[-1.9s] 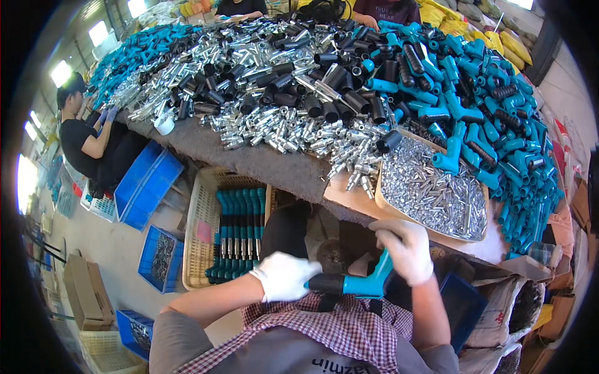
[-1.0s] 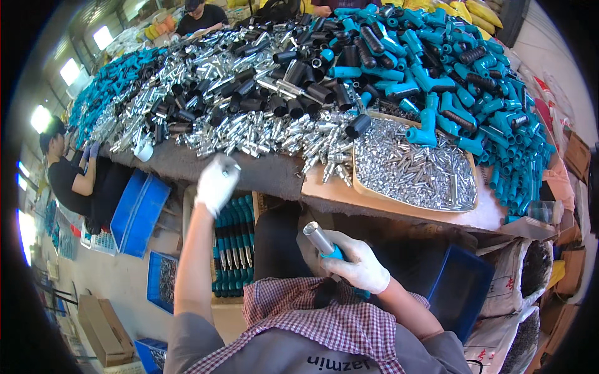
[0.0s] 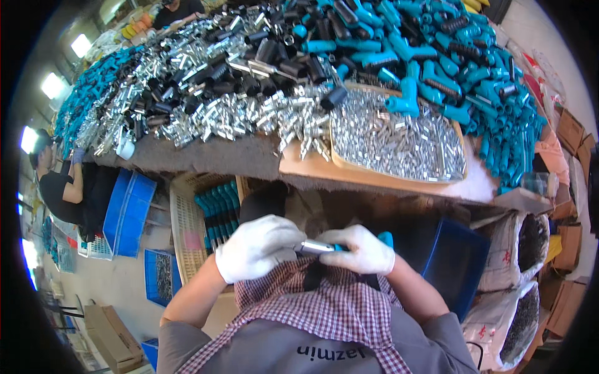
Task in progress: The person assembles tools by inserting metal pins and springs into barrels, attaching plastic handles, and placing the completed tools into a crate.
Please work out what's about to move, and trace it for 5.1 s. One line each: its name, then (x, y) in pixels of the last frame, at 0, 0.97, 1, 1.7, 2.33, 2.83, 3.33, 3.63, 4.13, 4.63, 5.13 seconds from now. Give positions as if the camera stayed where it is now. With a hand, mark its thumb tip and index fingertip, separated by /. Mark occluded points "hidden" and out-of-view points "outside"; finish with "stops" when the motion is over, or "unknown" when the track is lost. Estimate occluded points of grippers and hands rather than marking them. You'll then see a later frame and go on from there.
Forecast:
teal and black tool with metal barrel: (346, 249) (352, 247) (352, 248) (354, 248) (326, 244) (317, 256) (327, 237) (331, 233) (336, 229) (190, 229) (210, 229)
short silver nozzle fitting: (298, 247) (288, 234) (285, 232) (301, 236) hidden hidden hidden hidden hidden hidden hidden
left hand: (290, 257)/(299, 239) (290, 249)/(299, 224) (286, 247)/(293, 224) (297, 242)/(301, 226) (323, 253)/(329, 222) (322, 251)/(320, 231) (325, 246)/(318, 236) (328, 241)/(323, 230) (321, 232)/(331, 212) (199, 237)/(187, 232) (212, 238)/(206, 234)
right hand: (323, 261)/(318, 245) (325, 256)/(326, 236) (325, 256)/(326, 237) (330, 254)/(331, 234) (342, 215)/(342, 215) (325, 224)/(325, 221) (325, 225)/(324, 220) (328, 215)/(328, 213) (368, 192)/(338, 207) (280, 180)/(272, 170) (281, 190)/(272, 186)

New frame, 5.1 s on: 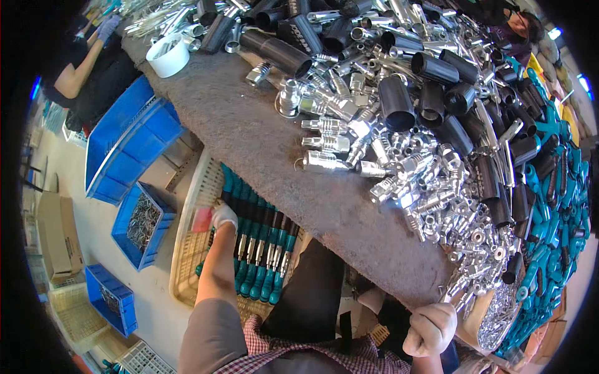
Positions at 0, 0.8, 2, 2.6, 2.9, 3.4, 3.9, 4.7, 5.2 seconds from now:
silver metal barrel: hidden hidden (466, 50) outside outside outside outside outside (427, 371)
long metal piston pin: hidden hidden hidden (425, 369) (467, 355) hidden hidden hidden hidden
left hand: (223, 209)/(218, 199) (386, 323)/(397, 291) (508, 94)/(510, 65) outside outside/(465, 349) outside/(452, 350) outside/(453, 352) outside/(443, 340) (421, 372)/(445, 337)
right hand: (414, 322)/(415, 320) (502, 279)/(502, 275) (513, 155)/(508, 148) (437, 369)/(455, 355) (443, 372)/(471, 352) (531, 227)/(530, 224) (531, 224)/(530, 219) (530, 219)/(529, 216) (558, 232)/(555, 227)

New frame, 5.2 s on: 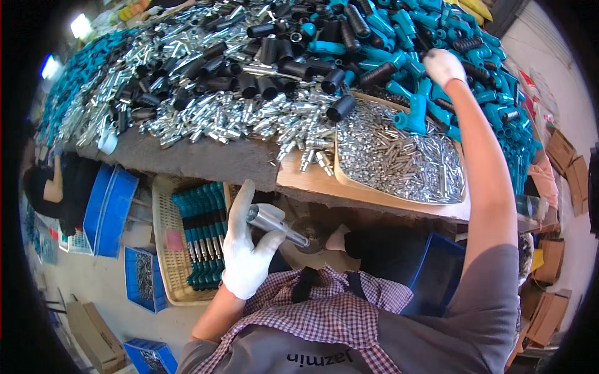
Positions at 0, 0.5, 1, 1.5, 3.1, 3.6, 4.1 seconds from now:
silver metal barrel: (274, 224) (276, 228) (314, 238) (343, 268) (360, 146) stops
empty blue plastic bin: (437, 276) (437, 276) (437, 276) (437, 276) (430, 276) (429, 319) (452, 334)
left hand: (286, 235)/(249, 182) (263, 232)/(236, 191) (311, 243)/(294, 212) (332, 274)/(346, 262) (262, 221)/(265, 215) (247, 250)/(249, 247) (266, 263)/(264, 264)
right hand: (427, 58)/(428, 60) (361, 235)/(360, 225) (351, 246)/(345, 238) (356, 268)/(347, 261) (426, 313)/(420, 307) (431, 328)/(422, 322) (458, 350)/(448, 345)

